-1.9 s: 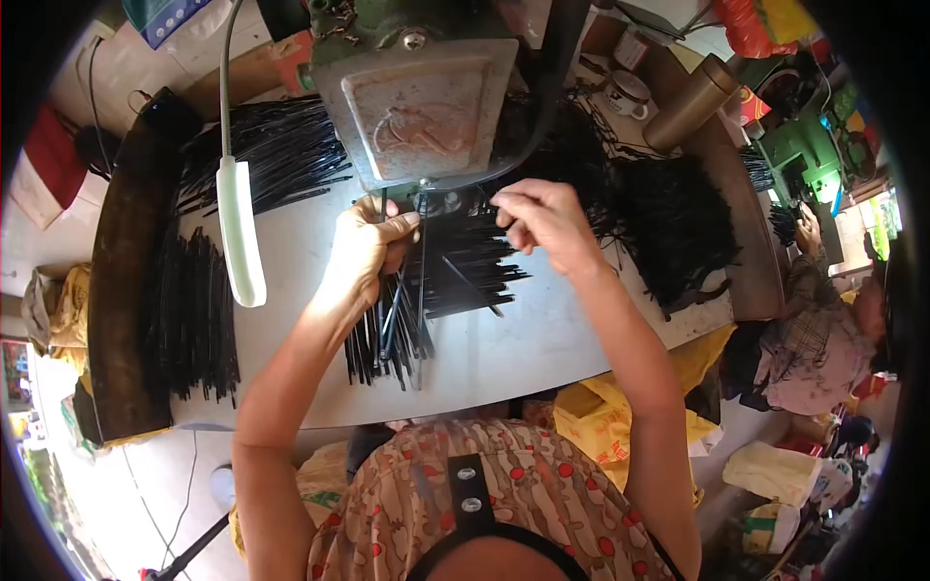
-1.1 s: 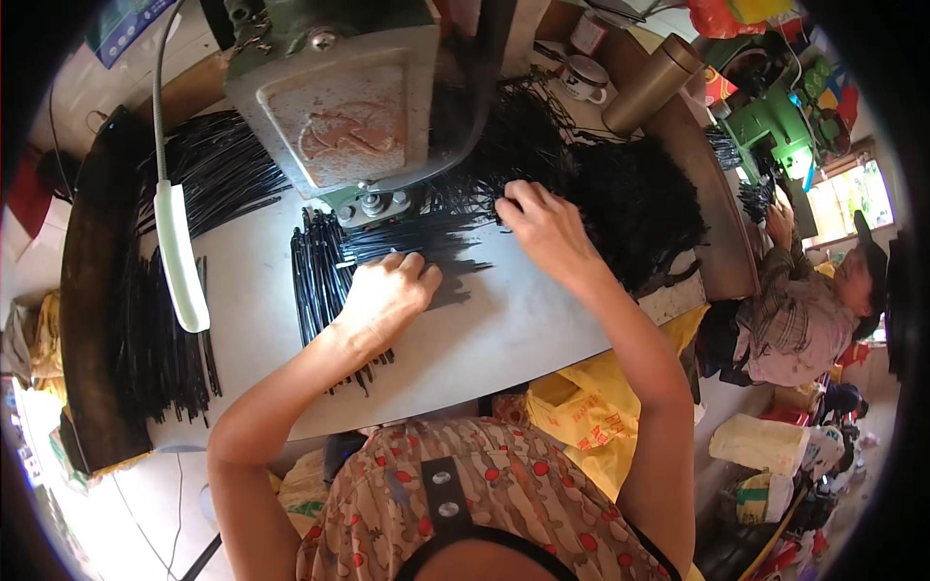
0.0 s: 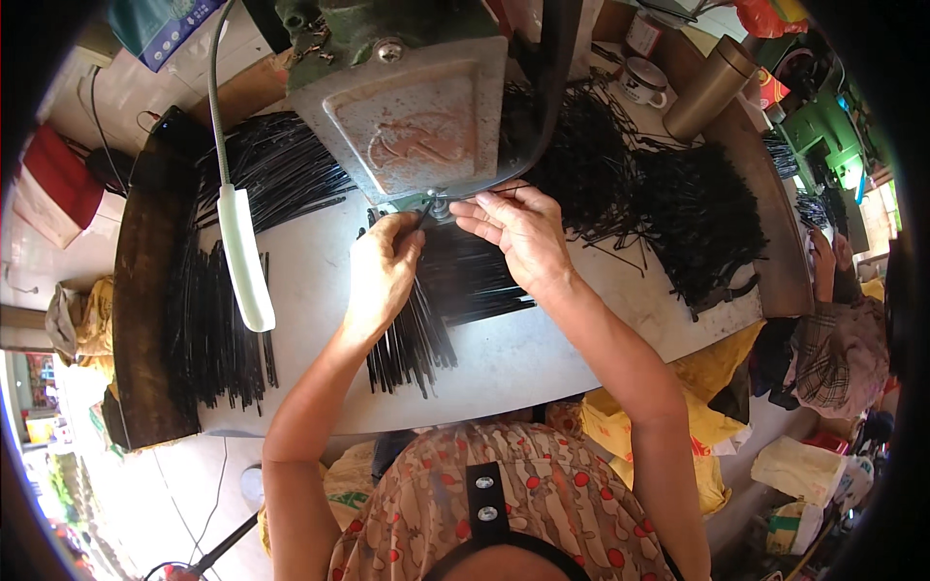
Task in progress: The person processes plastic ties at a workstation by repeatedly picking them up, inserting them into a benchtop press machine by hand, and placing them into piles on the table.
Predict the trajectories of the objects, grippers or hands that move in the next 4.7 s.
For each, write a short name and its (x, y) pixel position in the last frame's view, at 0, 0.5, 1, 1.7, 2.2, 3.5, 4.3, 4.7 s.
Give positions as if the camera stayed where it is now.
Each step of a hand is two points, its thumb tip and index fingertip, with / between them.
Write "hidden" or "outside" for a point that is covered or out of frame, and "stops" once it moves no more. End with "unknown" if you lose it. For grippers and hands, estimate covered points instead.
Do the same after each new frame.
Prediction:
short black strip: (413, 227) (415, 225) (422, 217) (493, 249) (513, 273) (481, 249) (460, 241) hidden
black rib strip: hidden hidden hidden hidden hidden (407, 228) (406, 255) (436, 267)
left hand: (415, 236)/(413, 219) (418, 236)/(415, 222) (417, 230)/(416, 213) (460, 242)/(461, 246) (367, 262)/(352, 268) (409, 237)/(412, 214) (395, 275)/(397, 287) (439, 290)/(429, 299)
right hand: (486, 191)/(478, 191) (477, 192)/(473, 189) (475, 191)/(470, 187) (520, 231)/(516, 228) (505, 253)/(507, 256) (458, 215)/(466, 237) (442, 223)/(450, 240) (464, 225)/(457, 232)

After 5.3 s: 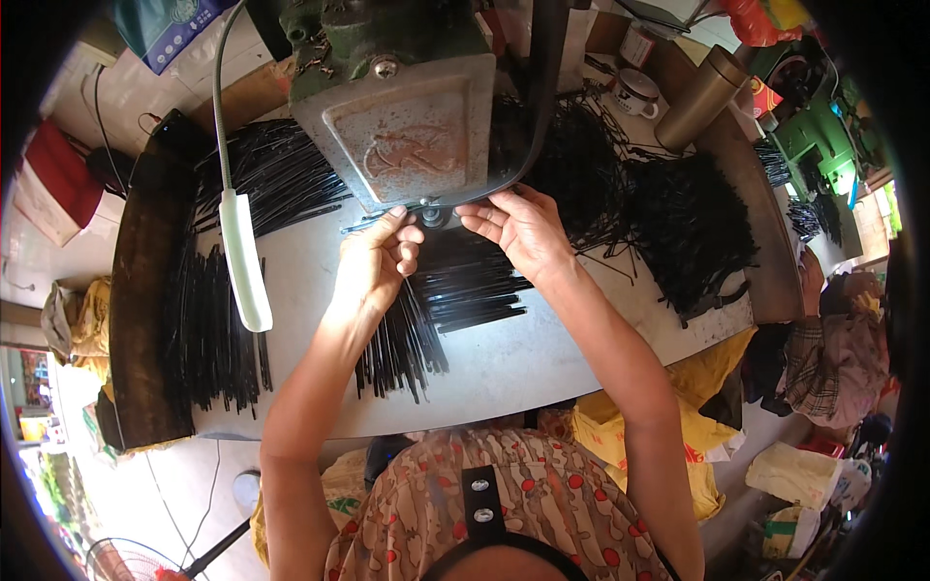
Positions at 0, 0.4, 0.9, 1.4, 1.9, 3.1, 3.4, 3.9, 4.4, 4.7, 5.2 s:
black rib strip: (414, 212) (414, 212) (407, 213) (434, 216) (468, 256) (393, 286) (398, 285) (405, 286) (395, 291) (391, 294) (387, 301)
long thin black rod: hidden hidden hidden hidden hidden (519, 299) (518, 297) (511, 296) (478, 314) (467, 311) (437, 300)
right hand: (494, 185)/(482, 185) (495, 184)/(479, 185) (498, 182)/(482, 188) (494, 191)/(485, 202) (692, 208)/(692, 194) (446, 218)/(446, 233) (445, 218)/(446, 234) (444, 220)/(445, 235) (441, 223)/(445, 242) (436, 218)/(438, 239) (507, 210)/(500, 221)

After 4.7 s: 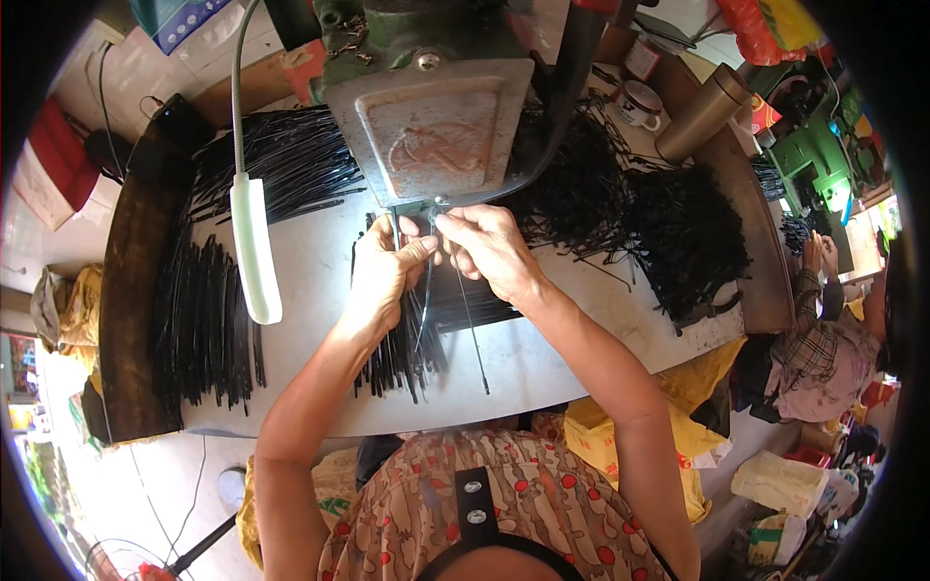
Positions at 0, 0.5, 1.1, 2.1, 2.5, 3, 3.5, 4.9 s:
black rib strip: (405, 290) (404, 295) (274, 333) stops
long thin black rod: (469, 312) (439, 300) hidden hidden hidden hidden hidden hidden
short black strip: hidden hidden hidden (402, 245) (412, 228) (416, 228) (422, 222) (506, 278)
left hand: (435, 236)/(414, 231) (431, 237)/(408, 228) (436, 311)/(443, 297) (412, 255)/(407, 248) (412, 241)/(410, 230) (414, 240)/(414, 230) (415, 240)/(413, 229) (373, 264)/(357, 277)
right hand: (442, 218)/(443, 239) (512, 214)/(504, 225) (553, 232)/(552, 226) (481, 236)/(472, 226) (478, 208)/(469, 210) (490, 200)/(482, 199) (491, 201)/(482, 199) (493, 243)/(496, 265)

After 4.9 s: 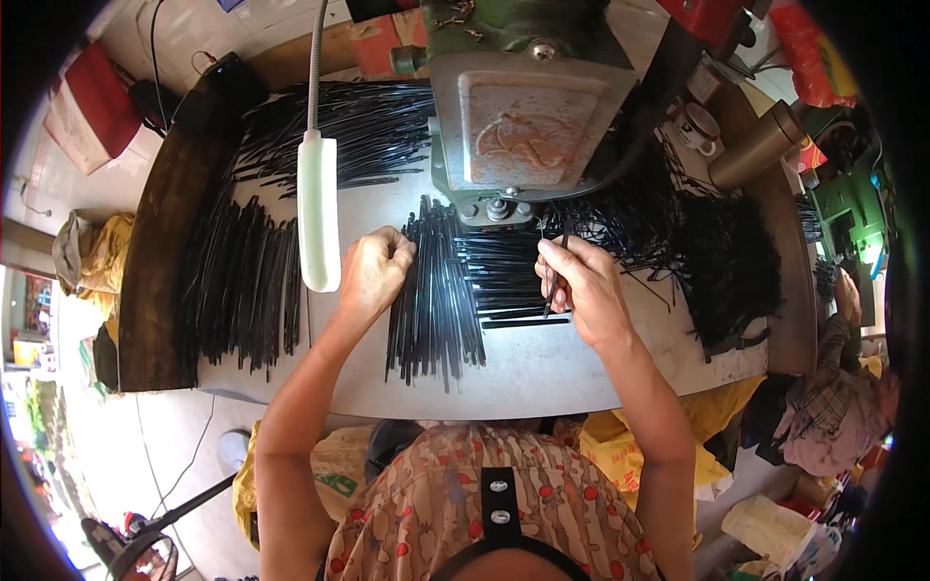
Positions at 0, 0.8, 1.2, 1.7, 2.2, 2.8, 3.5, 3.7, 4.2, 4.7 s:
short black strip: (555, 279) (545, 275) (539, 255) (532, 252) (528, 249) (512, 239) hidden hidden hidden hidden
black rib strip: hidden hidden (447, 240) (457, 222) (458, 222) (463, 254) (494, 247) (489, 206) (476, 201) (479, 200)
left hand: (420, 246)/(401, 257) (411, 258)/(401, 267) (440, 237)/(447, 231) (453, 232)/(459, 208) (455, 238)/(463, 216) (457, 270)/(458, 288) (487, 274)/(479, 247) (511, 287)/(502, 243) (463, 191)/(472, 206) (470, 192)/(479, 208)
right hand: (547, 242)/(546, 264) (533, 245)/(539, 269) (525, 219)/(531, 244) (516, 218)/(519, 240) (513, 218)/(516, 239) (499, 225)/(497, 241) (533, 220)/(521, 222) (561, 196)/(548, 194) stops

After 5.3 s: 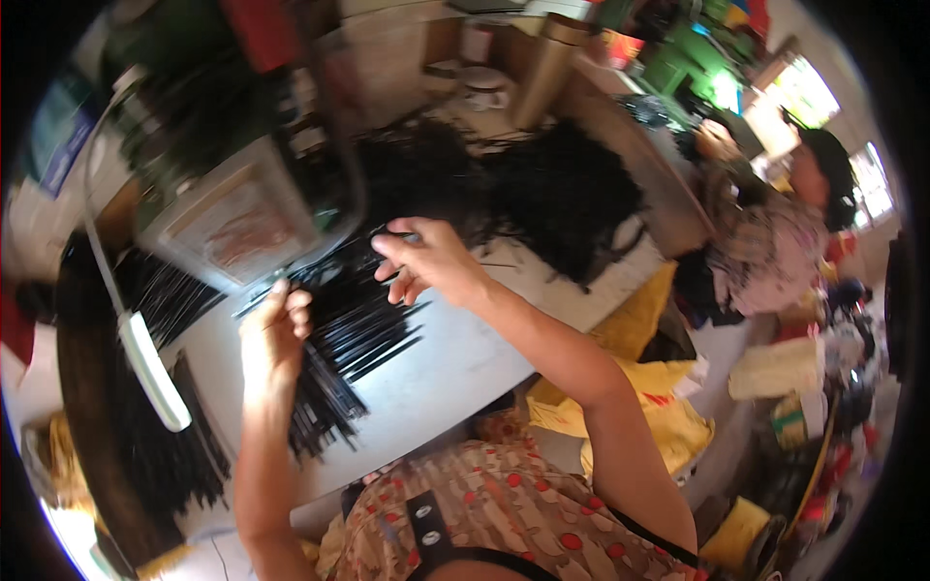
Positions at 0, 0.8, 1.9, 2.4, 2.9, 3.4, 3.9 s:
black rib strip: (291, 279) (279, 337) (277, 351) (280, 355) (280, 355) (284, 359) (219, 385)
long thin black rod: hidden hidden (407, 329) (401, 338) (371, 354) (349, 361) hidden
left hand: (281, 283)/(290, 288) (304, 305)/(305, 297) (307, 314)/(304, 277) (310, 310)/(297, 303) (312, 293)/(294, 298) (310, 290)/(291, 297) (224, 364)/(206, 349)
right hand: (383, 241)/(388, 234) (503, 206)/(485, 193) (321, 273)/(336, 294) (328, 281)/(332, 295) (317, 280)/(321, 296) (322, 275)/(326, 292) (436, 213)/(432, 219)

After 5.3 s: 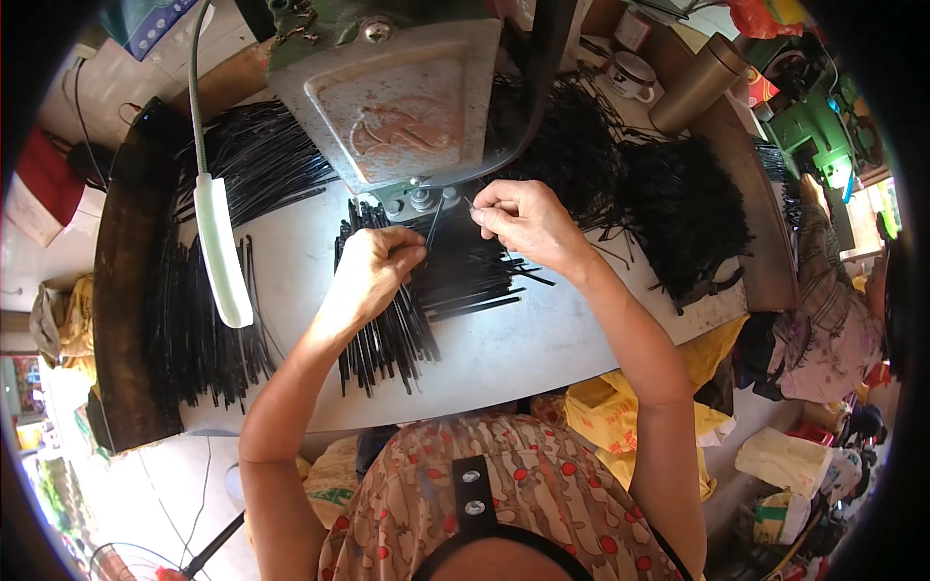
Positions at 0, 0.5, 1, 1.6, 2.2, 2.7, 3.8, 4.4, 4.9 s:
short black strip: (433, 228) (418, 237) (396, 213) (403, 211) (415, 202) (475, 247) (472, 243) (465, 237) (465, 235)
left hand: (421, 252)/(423, 245) (413, 250)/(416, 255) (394, 227)/(397, 205) (398, 223)/(407, 206) (423, 219)/(417, 214) (447, 266)/(446, 276) (388, 232)/(389, 204) (395, 231)/(397, 203) (395, 230)/(397, 203)
right hand: (479, 215)/(479, 219) (476, 191)/(470, 193) (474, 177)/(462, 175) (472, 176)/(465, 174) (475, 185)/(464, 184) (474, 226)/(472, 228) (446, 198)/(457, 221) (438, 198)/(447, 221) (439, 196)/(446, 219)

